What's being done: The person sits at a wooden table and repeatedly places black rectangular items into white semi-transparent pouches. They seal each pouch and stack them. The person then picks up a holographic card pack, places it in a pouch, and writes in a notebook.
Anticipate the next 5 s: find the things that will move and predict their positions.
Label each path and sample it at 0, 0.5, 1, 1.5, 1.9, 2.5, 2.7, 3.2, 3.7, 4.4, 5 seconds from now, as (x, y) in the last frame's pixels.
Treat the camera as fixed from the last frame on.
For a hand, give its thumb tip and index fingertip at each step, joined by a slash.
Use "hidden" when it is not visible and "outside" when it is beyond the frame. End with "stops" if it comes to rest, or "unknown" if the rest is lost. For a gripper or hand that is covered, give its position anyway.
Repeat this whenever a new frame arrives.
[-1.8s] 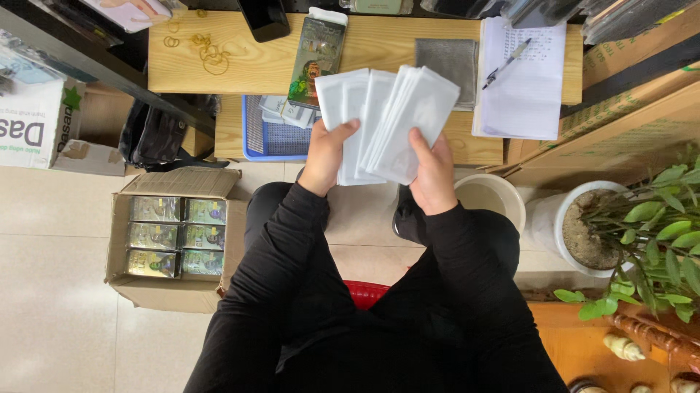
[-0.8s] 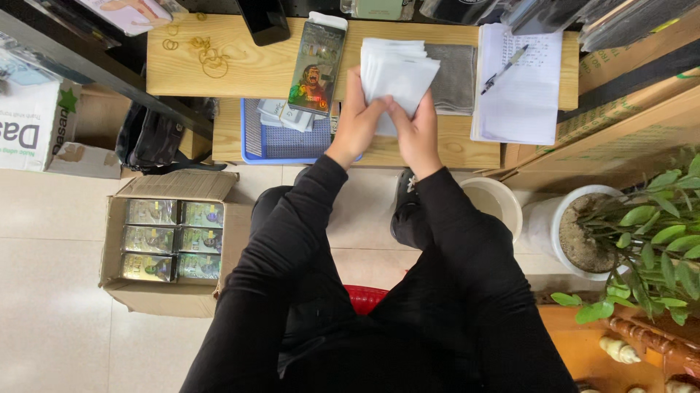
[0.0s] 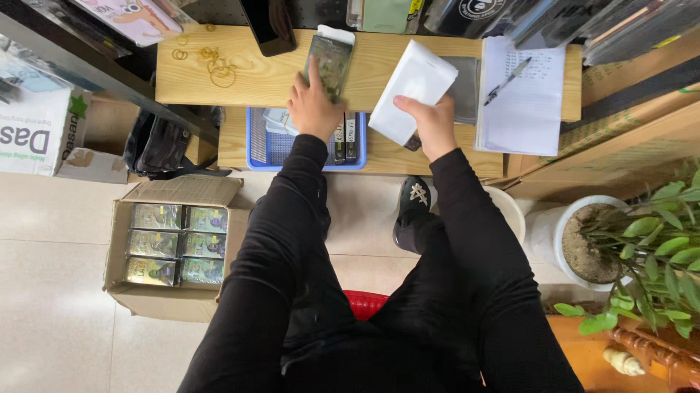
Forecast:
stack of white semi-transparent pouches: (412, 94) (396, 257) (509, 374) (433, 335) (406, 355) (369, 334) hidden hidden hidden hidden hidden
holographic gorilla-print box: (327, 68) (356, 255) (359, 351) (358, 364) (360, 368) (364, 368) (365, 387) outside outside (376, 370) (352, 205)
clear and black pen: (507, 81) (507, 81) hidden hidden hidden hidden hidden hidden hidden hidden (513, 98)
left hand: (343, 108)/(311, 58) (364, 296)/(364, 236) (358, 356)/(343, 335) (366, 364)/(348, 338) (374, 369)/(355, 334) (359, 351)/(339, 326) (366, 364)/(348, 340) outside/(371, 381) outside/(375, 383) (370, 349)/(360, 292) (347, 192)/(327, 151)
right hand: (397, 105)/(406, 90) (379, 280)/(386, 243) outside/(497, 351) (421, 359)/(436, 349) (377, 378)/(394, 352) (385, 364)/(391, 341) (393, 363)/(398, 343) (401, 387)/(393, 373) (400, 392)/(387, 379) (399, 330)/(397, 319) (506, 124)/(489, 101)

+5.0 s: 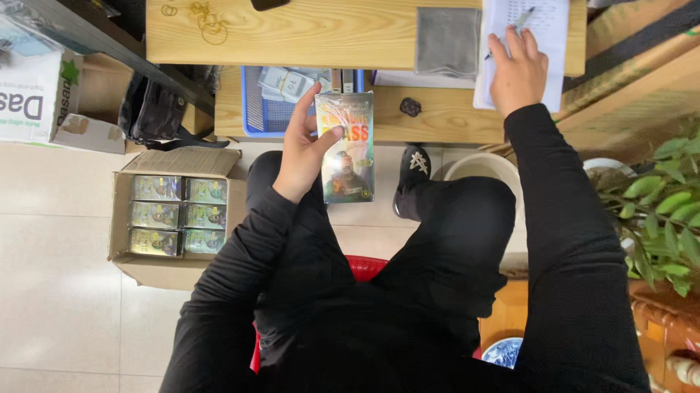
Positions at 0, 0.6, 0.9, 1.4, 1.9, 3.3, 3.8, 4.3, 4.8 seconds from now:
holographic gorilla-print box: (347, 146) (322, 110) (320, 119) (256, 103) (226, 122) outside stops
open lined notebook: (523, 49) (520, 39) (519, 37) (634, 227) (540, 263) (369, 234) (382, 304) (398, 315) (404, 320)
clear and black pen: (514, 28) (552, 79) (509, 132) (584, 309) (517, 363) (453, 332) (507, 374) (435, 360) (420, 392)
left hand: (341, 132)/(320, 90) (322, 108)/(294, 76) (323, 110)/(295, 81) (252, 103)/(247, 98) (220, 116)/(209, 119) (342, 292)/(324, 256) (355, 340)/(347, 317) (361, 347)/(359, 325) (364, 357)/(360, 332)
right hand: (505, 64)/(489, 38) (524, 72)/(543, 86) (534, 86)/(525, 82) (633, 293)/(627, 280) (535, 342)/(529, 338) (433, 323)/(431, 327) (565, 371)/(497, 380) (410, 354)/(407, 338) (380, 363)/(386, 364)

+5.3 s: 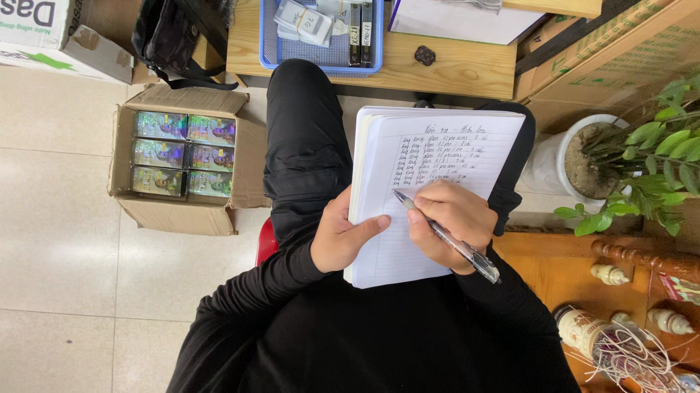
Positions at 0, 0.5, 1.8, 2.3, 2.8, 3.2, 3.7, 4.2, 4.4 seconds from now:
clear and black pen: (447, 236) (443, 235) (453, 235) (458, 236) (460, 236) (462, 236) (463, 237) (470, 233) (471, 233)
right hand: (409, 209)/(414, 215) (409, 208)/(410, 213) (415, 205)/(421, 215) (420, 203)/(425, 218) (422, 202)/(427, 219) (425, 201)/(430, 222) (430, 199)/(435, 221) (436, 198)/(441, 219) (438, 196)/(443, 219)

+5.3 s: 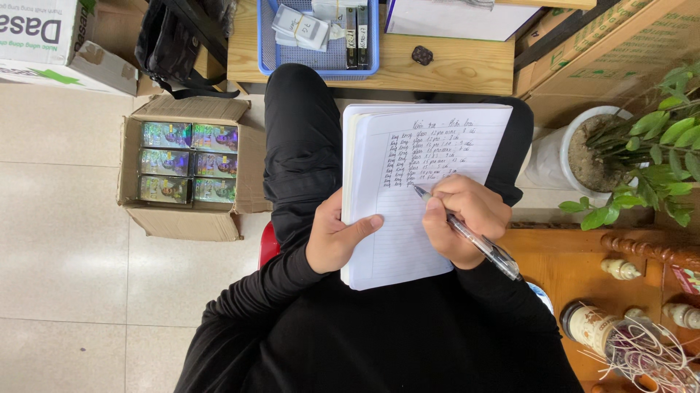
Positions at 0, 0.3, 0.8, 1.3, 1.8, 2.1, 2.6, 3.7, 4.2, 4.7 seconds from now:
clear and black pen: (467, 231) (469, 229) (479, 222) (475, 224) (477, 225) (480, 225) (482, 227) (490, 225) stops
right hand: (434, 192)/(442, 222) (437, 191)/(444, 219) (440, 186)/(451, 215) (441, 185)/(450, 212) (444, 187)/(453, 217) (447, 186)/(454, 215) (450, 187)/(456, 216) (456, 185)/(464, 213) stops

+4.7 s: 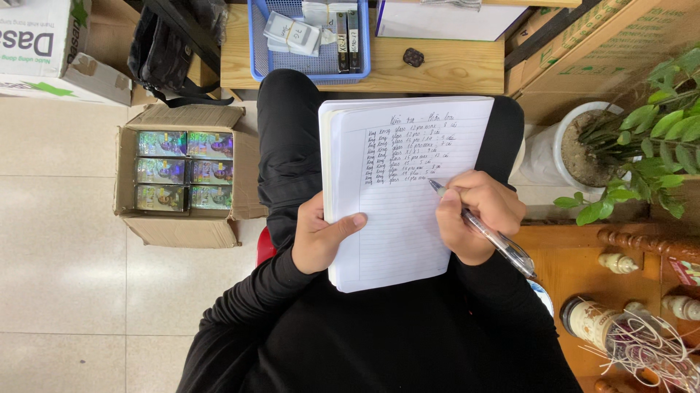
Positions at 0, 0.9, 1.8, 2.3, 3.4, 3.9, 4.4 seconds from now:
open lined notebook: (401, 192) (399, 191) (397, 191) (397, 190) (396, 138) (549, 8) outside
clear and black pen: (482, 228) (487, 225) (492, 226) (496, 226) (476, 137) (617, 65) outside
left hand: (371, 213)/(364, 209) (369, 211)/(363, 204) (367, 209)/(361, 203) (366, 208)/(360, 203) (382, 151)/(370, 148) (394, 130)/(398, 114) (392, 159)/(396, 148)
right hand: (450, 186)/(457, 216) (458, 183)/(464, 215) (461, 183)/(468, 211) (465, 183)/(470, 212) (453, 122)/(471, 109) (558, 48)/(571, 35) outside

